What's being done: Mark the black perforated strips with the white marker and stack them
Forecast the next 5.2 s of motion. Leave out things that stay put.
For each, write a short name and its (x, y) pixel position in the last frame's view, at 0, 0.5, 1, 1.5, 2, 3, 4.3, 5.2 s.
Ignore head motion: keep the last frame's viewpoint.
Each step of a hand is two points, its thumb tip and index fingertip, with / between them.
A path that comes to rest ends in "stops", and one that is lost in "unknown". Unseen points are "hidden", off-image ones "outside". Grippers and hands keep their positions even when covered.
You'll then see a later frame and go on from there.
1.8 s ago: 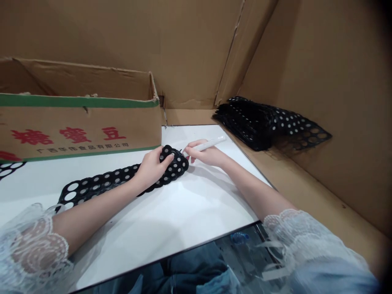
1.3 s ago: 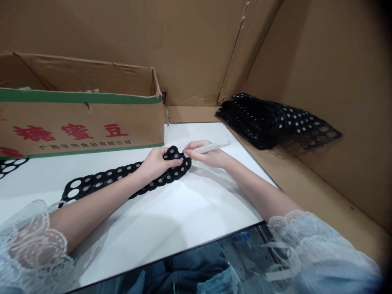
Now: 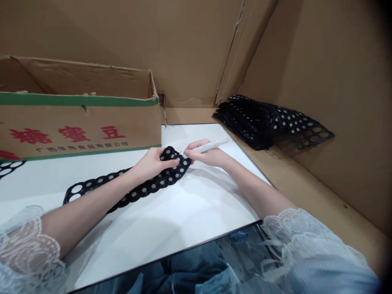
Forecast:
black perforated strip: (132, 188) (131, 188) (123, 177) stops
white marker: (208, 146) (205, 148) (191, 164) (206, 148) (206, 146) (220, 137) (189, 142) (189, 142)
left hand: (180, 161)/(175, 163) (179, 160)/(176, 162) (179, 155)/(175, 157) (175, 155)/(172, 156) (178, 160)/(173, 161) (178, 160)/(170, 161) (172, 156)/(171, 162) (152, 141)/(156, 144)
right hand: (187, 153)/(190, 162) (184, 152)/(191, 161) (177, 149)/(180, 156) (185, 151)/(190, 160) (184, 149)/(191, 157) (196, 134)/(197, 144) (180, 162)/(180, 163) (179, 150)/(184, 157)

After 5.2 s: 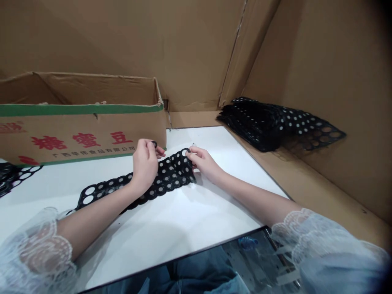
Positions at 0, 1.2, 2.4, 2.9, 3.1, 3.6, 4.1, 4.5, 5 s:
black perforated strip: (130, 180) (136, 181) (133, 183) (133, 181) (131, 181) (132, 184) (132, 183) (130, 182) (140, 184)
small black cut-out pieces: (154, 145) hidden hidden hidden (168, 157) hidden hidden hidden (76, 65)
left hand: (157, 145)/(161, 148) (179, 165)/(178, 166) (177, 164)/(179, 167) (179, 161)/(180, 164) (165, 152)/(166, 154) (176, 164)/(174, 165) (181, 166)/(175, 168) (172, 158)/(173, 162) (93, 63)/(117, 84)
right hand: (184, 154)/(188, 160) (184, 151)/(187, 156) (182, 160)/(186, 161) (185, 161)/(186, 160) (188, 161)/(187, 163) (181, 161)/(177, 158) (182, 159)/(174, 156) (183, 163)/(182, 161) (186, 152)/(191, 149)

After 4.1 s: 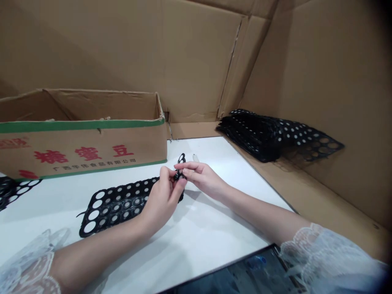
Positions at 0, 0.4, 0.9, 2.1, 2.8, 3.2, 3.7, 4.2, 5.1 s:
black perforated strip: (132, 198) (131, 196) (141, 198) (137, 192) (137, 192) (137, 191) (137, 191) (136, 188) (137, 193)
left hand: (183, 179)/(176, 180) (174, 171)/(174, 174) (102, 84)/(122, 101) (183, 178)/(177, 181) (181, 175)/(177, 175) (182, 176)/(180, 173) (177, 167)/(175, 170) (171, 163)/(169, 168) (179, 172)/(179, 177)
right hand: (183, 172)/(176, 169) (184, 176)/(184, 173) (187, 164)/(192, 160) (183, 171)/(186, 172) (185, 170)/(184, 171) (184, 170)/(183, 171) (185, 165)/(185, 168) (185, 167)/(188, 173) (185, 178)/(191, 179)

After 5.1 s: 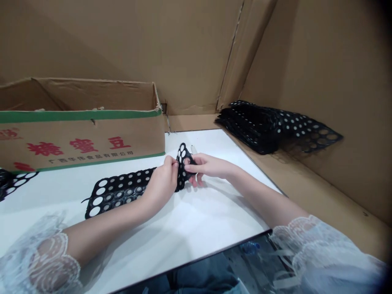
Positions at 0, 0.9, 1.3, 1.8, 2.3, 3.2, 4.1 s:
black perforated strip: (135, 185) (134, 184) (134, 184) (142, 184) (145, 183) (140, 180) (138, 183)
left hand: (177, 164)/(177, 169) (179, 164)/(179, 168) (173, 163)/(178, 164) (89, 91)/(100, 90) (98, 88)/(90, 95) (191, 183)/(181, 170) (177, 168)/(178, 166)
right hand: (183, 169)/(189, 171) (179, 163)/(183, 175) (177, 166)/(183, 173) (186, 164)/(192, 169) (187, 166)/(187, 161) (181, 164)/(186, 165) (178, 167)/(183, 167)

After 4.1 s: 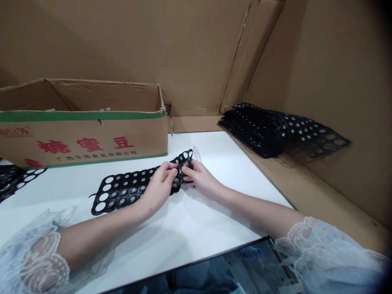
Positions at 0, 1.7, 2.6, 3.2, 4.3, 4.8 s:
black perforated strip: (141, 182) (154, 186) (144, 181) (142, 180) (155, 181) (153, 182)
small black cut-out pieces: hidden (153, 150) hidden hidden (144, 134) (96, 100)
left hand: (179, 169)/(180, 167) (157, 150)/(158, 155) (177, 174)/(181, 165) (172, 172)/(180, 167) (143, 131)/(150, 138) (98, 88)/(94, 91)

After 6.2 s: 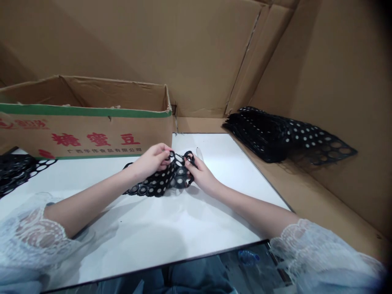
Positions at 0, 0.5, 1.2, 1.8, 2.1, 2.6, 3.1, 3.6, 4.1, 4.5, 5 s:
black perforated strip: (159, 183) (153, 174) (151, 171) (166, 177) (168, 177) (169, 177) (171, 183) (167, 173) (175, 187) (170, 179) (170, 177)
small black cut-out pieces: hidden hidden (175, 175) (126, 114) (84, 55) hidden hidden hidden hidden hidden hidden
left hand: (169, 151)/(169, 153) (181, 170)/(180, 176) (179, 163)/(175, 171) (131, 110)/(125, 120) (94, 64)/(85, 64) (160, 131)/(157, 132) (181, 164)/(181, 162) (150, 138)/(156, 137) (183, 168)/(184, 163) (171, 153)/(175, 156) (154, 144)/(157, 147)
right hand: (185, 161)/(187, 164) (188, 159)/(190, 162) (184, 163)/(187, 161) (192, 162)/(192, 160) (188, 159)/(191, 163) (188, 159)/(191, 167) (186, 167)/(185, 167) (188, 170)/(188, 165) (183, 175)/(181, 170) (186, 169)/(185, 165) (190, 162)/(189, 159)

